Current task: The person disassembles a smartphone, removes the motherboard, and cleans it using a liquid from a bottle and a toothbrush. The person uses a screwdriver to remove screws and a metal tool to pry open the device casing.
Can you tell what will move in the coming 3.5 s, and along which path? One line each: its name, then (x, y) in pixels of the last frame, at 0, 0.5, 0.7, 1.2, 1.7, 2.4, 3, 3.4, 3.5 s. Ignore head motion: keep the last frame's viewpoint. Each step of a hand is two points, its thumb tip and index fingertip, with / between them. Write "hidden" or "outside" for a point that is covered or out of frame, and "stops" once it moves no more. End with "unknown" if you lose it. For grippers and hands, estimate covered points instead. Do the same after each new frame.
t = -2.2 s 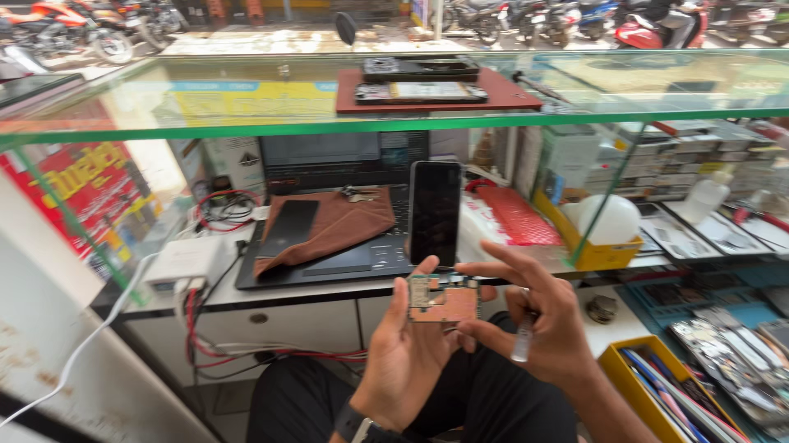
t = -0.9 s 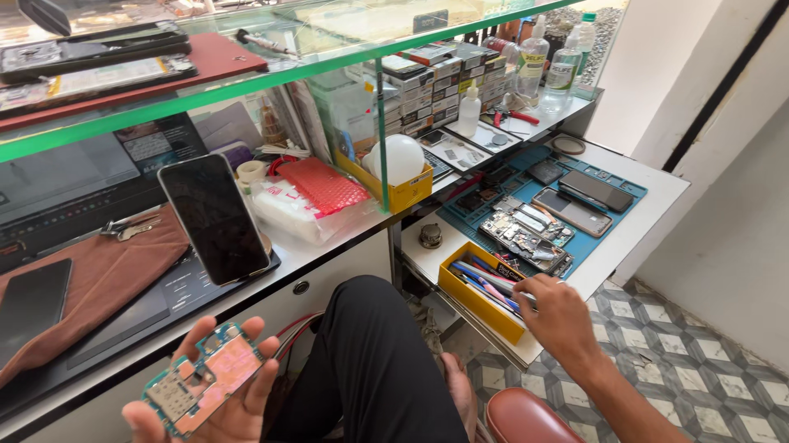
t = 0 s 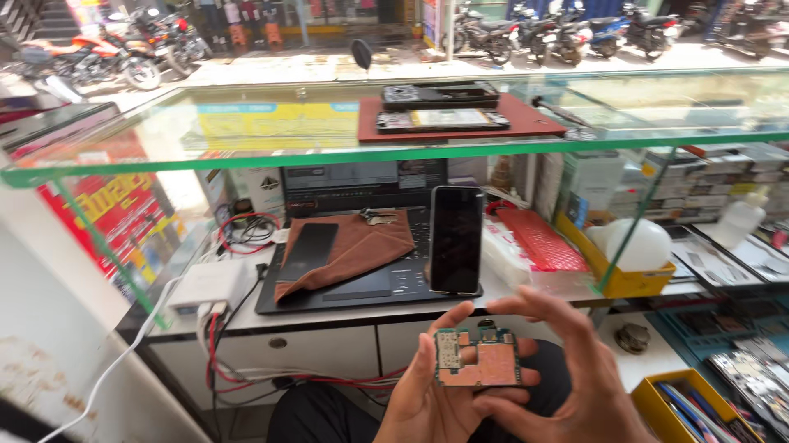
green and copper phone motherboard: (477, 358) (494, 379) (506, 389) (532, 406) (537, 406) (570, 432) (462, 320) stops
left hand: (415, 332)/(467, 304) (427, 364)/(477, 311) (431, 371)/(480, 313) (438, 379)/(507, 317) (440, 389)/(493, 308) outside/(484, 301) (507, 366)/(365, 276) (510, 349)/(401, 305) (512, 348)/(405, 309)
right hand: (481, 401)/(527, 293) (512, 407)/(582, 301) (527, 417)/(609, 313) outside/(651, 333) (647, 351)/(565, 349) (706, 379)/(608, 357) (521, 367)/(548, 318) (514, 342)/(519, 325) (520, 343)/(522, 326)

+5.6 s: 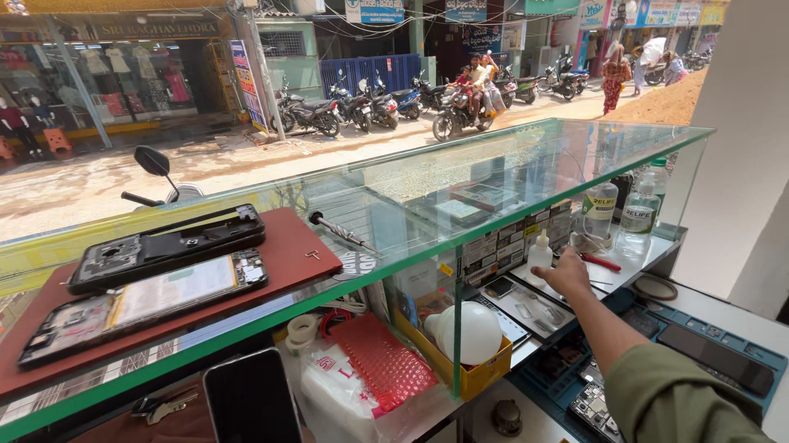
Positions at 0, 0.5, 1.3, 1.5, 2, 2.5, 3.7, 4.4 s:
white squeeze bottle with nozzle: (540, 256) (553, 256) (540, 368) outside outside outside outside outside
right hand: (533, 270)/(567, 249) (534, 266)/(567, 259) (514, 411)/(550, 358) outside outside outside outside outside

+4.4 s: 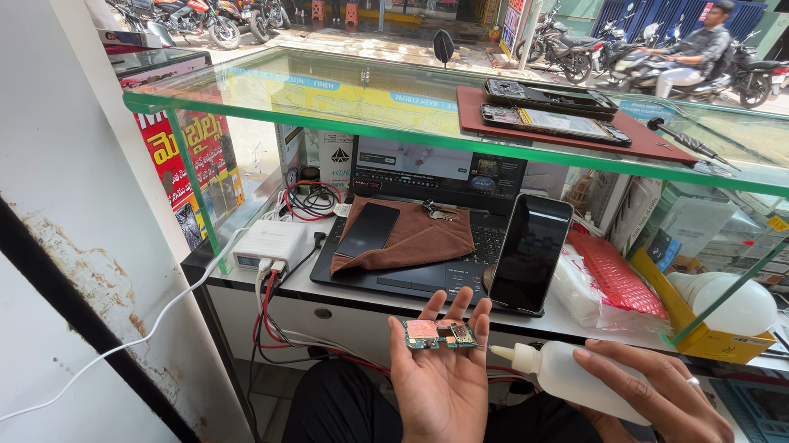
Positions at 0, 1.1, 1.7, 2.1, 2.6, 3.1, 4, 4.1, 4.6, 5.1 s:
green and copper phone motherboard: (439, 333) (438, 331) (441, 333) (440, 335) (442, 338) (446, 341) (452, 344) stops
left hand: (385, 317)/(442, 299) (385, 315)/(442, 299) (387, 318)/(444, 300) (387, 319)/(444, 302) (389, 318)/(446, 297) (396, 319)/(451, 294) (400, 322)/(457, 293) stops

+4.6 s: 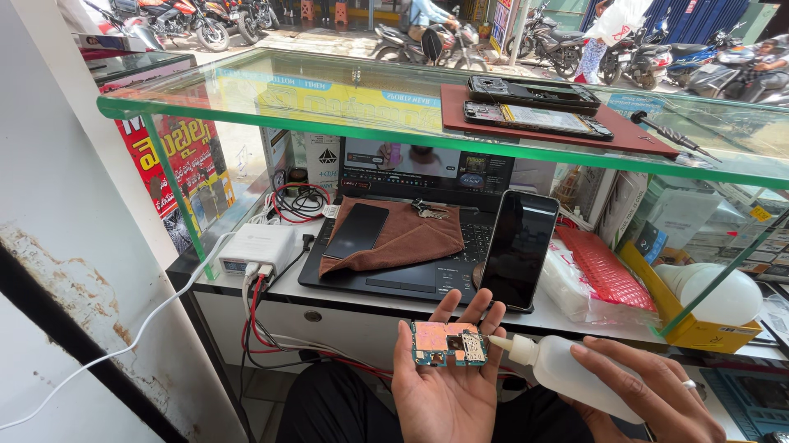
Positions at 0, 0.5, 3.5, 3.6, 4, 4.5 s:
green and copper phone motherboard: (449, 343) (449, 342) hidden hidden hidden (487, 327)
white squeeze bottle with nozzle: (578, 374) (578, 373) outside outside outside hidden
blue and pink toothbrush: hidden hidden outside outside outside (648, 370)
right hand: (581, 408)/(576, 351) (576, 405)/(575, 350) outside outside outside (659, 403)/(655, 359)

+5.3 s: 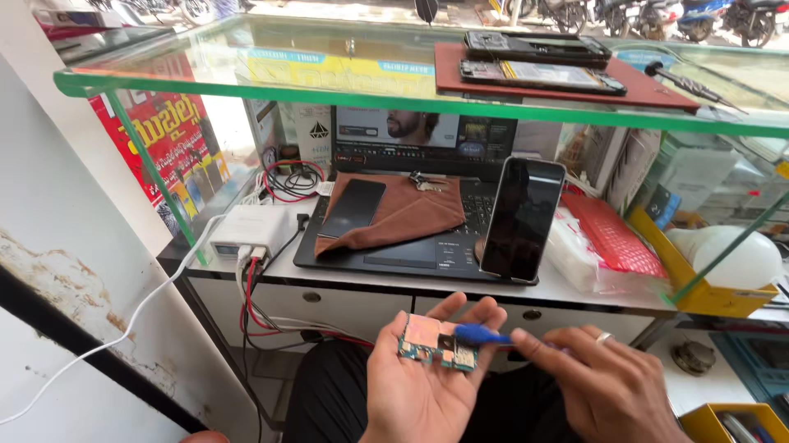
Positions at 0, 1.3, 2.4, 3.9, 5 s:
green and copper phone motherboard: (438, 343) (440, 355) (438, 346) hidden (473, 352)
blue and pink toothbrush: (524, 343) (532, 372) (550, 360) (611, 370) (559, 389)
left hand: (401, 317)/(458, 304) (399, 319)/(463, 308) (395, 319)/(453, 306) (430, 345)/(529, 338) (423, 323)/(478, 293)
right hand: (566, 373)/(526, 337) (563, 384)/(532, 359) (575, 385)/(562, 356) (614, 381)/(616, 354) (580, 416)/(565, 380)

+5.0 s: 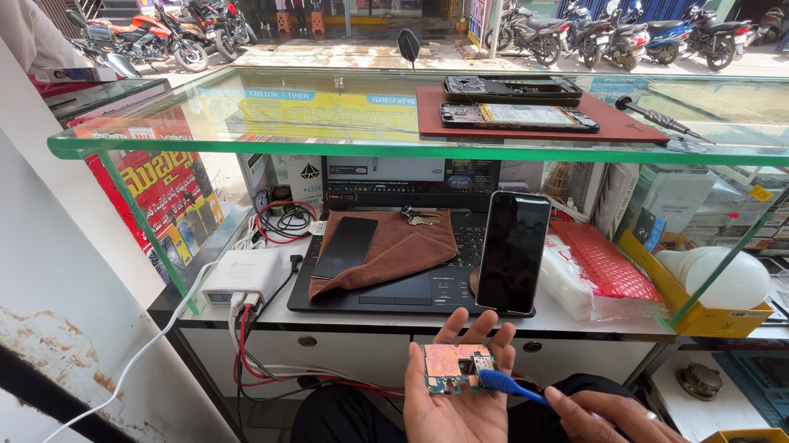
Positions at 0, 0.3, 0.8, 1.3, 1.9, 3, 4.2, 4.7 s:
green and copper phone motherboard: (459, 368) (468, 367) (464, 365) (472, 369) (470, 363) (459, 357) (476, 366) (477, 367)
blue and pink toothbrush: (547, 401) (552, 388) (555, 400) (551, 385) (553, 375) (582, 386) (560, 370) (559, 368)
left hand: (408, 341)/(461, 309) (415, 341)/(469, 309) (416, 338)/(470, 311) (418, 341)/(475, 311) (420, 333)/(475, 307) (409, 330)/(461, 300) (408, 336)/(469, 289) (409, 334)/(470, 289)
right hand: (569, 427)/(552, 391) (579, 434)/(559, 391) (584, 436)/(555, 395) (579, 419)/(555, 379) (583, 406)/(566, 374) (598, 413)/(594, 378) (571, 386)/(556, 363) (568, 383)/(554, 362)

